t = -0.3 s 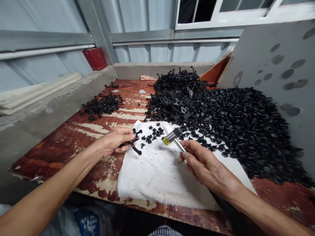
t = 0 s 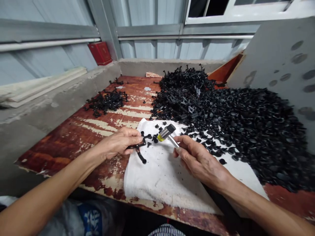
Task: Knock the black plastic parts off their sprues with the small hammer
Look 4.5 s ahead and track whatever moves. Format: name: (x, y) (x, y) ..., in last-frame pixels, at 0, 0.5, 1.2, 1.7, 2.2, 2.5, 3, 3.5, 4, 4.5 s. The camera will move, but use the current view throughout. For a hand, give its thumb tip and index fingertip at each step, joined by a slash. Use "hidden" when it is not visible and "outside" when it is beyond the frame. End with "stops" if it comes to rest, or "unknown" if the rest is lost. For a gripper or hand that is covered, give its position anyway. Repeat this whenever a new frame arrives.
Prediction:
small hammer with yellow tip and black handle: (180, 150) (179, 153) (181, 152) (183, 153) (183, 154) (184, 155) (185, 156) (185, 156) (188, 156) (185, 148)
black plastic piece with curved arms: (140, 145) (138, 142) (137, 146) (142, 149) (146, 152) (147, 153) (150, 155) stops
left hand: (148, 142)/(139, 146) (147, 140)/(137, 142) (146, 144)/(137, 148) (148, 145)/(139, 150) (151, 147)/(144, 152) (156, 147)/(148, 153) (158, 147)/(149, 154) (159, 147)/(149, 154) (154, 148)/(149, 153) (154, 148)/(149, 154)
right hand: (175, 150)/(171, 148) (172, 149)/(171, 149) (175, 147)/(175, 150) (177, 147)/(177, 151) (177, 148)/(177, 151) (177, 148)/(177, 151) (179, 149)/(177, 150) (179, 148)/(178, 151) (184, 154)/(174, 145) (186, 158)/(169, 136)

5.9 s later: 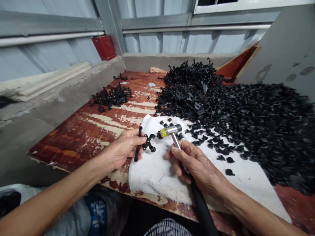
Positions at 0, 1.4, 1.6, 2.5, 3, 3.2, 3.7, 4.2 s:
small hammer with yellow tip and black handle: (181, 157) (181, 155) (180, 153) (176, 138) (194, 156) (198, 154) (197, 156) (196, 147)
black plastic piece with curved arms: (144, 142) (145, 135) (145, 135) (145, 137) (151, 148) stops
left hand: (149, 140)/(145, 138) (148, 134)/(146, 131) (149, 135)/(146, 131) (149, 136)/(146, 134) (156, 140)/(154, 145) (157, 140)/(155, 146) (157, 139)/(155, 145) (157, 139)/(150, 147)
right hand: (169, 146)/(172, 153) (172, 147)/(175, 154) (173, 149)/(168, 146) (168, 150)/(157, 127) (184, 137)/(182, 135) (187, 136)/(186, 134) (187, 141)/(186, 140) (190, 145)/(181, 124)

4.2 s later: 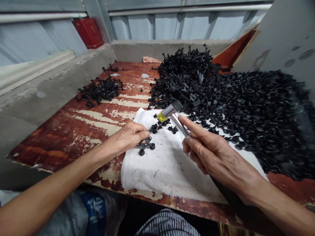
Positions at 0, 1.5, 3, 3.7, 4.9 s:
small hammer with yellow tip and black handle: (190, 141) (177, 149) (177, 146) (175, 141) (201, 135)
black plastic piece with curved arms: (145, 144) (145, 149) (143, 135) (143, 136) (99, 89)
left hand: (151, 134)/(143, 143) (147, 137)/(138, 150) (145, 128)/(141, 134) (143, 128)/(139, 134) (106, 84)/(100, 77)
right hand: (185, 139)/(175, 117) (160, 141)/(166, 146) (164, 138)/(170, 147) (169, 138)/(162, 139) (194, 123)/(191, 118)

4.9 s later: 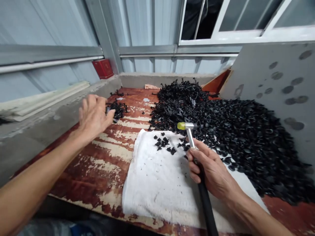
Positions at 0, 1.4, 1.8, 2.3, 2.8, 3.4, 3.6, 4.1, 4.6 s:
small hammer with yellow tip and black handle: (195, 157) (214, 162) (206, 170) (199, 168) (197, 167) stops
black plastic piece with curved arms: hidden (184, 141) (182, 148) (152, 147) (149, 148) (153, 150) (154, 148) (153, 145) (155, 147)
left hand: (117, 112)/(113, 106) (186, 139)/(180, 140) (189, 140)/(180, 145) (158, 143)/(153, 145) (158, 144)/(149, 147) (161, 145)/(155, 148) (161, 142)/(156, 145) (160, 141)/(152, 144) (162, 140)/(154, 144)
right hand: (188, 147)/(186, 142) (204, 145)/(207, 147) (193, 154)/(196, 157) (189, 154)/(190, 163) (188, 156)/(190, 163) (188, 155)/(189, 167) stops

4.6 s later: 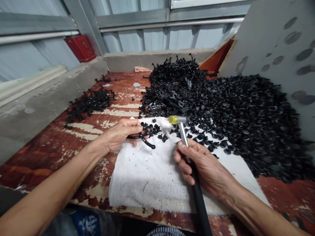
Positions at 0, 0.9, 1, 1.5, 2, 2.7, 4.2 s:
black plastic piece with curved arms: (142, 136) (151, 145) (152, 148) (144, 158) (138, 159) (141, 159) (141, 162)
left hand: (149, 128)/(141, 133) (158, 139)/(149, 142) (158, 143)/(149, 146) (151, 151)/(141, 157) (145, 151)/(138, 159) (147, 153)/(140, 159) (143, 154)/(141, 162)

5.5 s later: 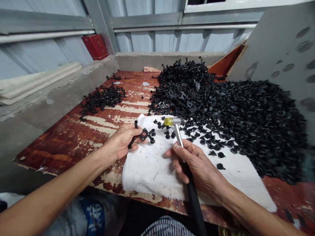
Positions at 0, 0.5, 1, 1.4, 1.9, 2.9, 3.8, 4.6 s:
small hammer with yellow tip and black handle: (183, 156) (184, 156) (183, 155) (183, 155) (184, 156) (180, 155) (183, 139) (175, 133)
right hand: (171, 144)/(174, 152) (173, 145)/(175, 156) (173, 144)/(175, 156) (172, 144)/(175, 156) (172, 144)/(175, 155) (171, 145)/(173, 150) (182, 147)/(169, 122) (185, 147)/(168, 122)

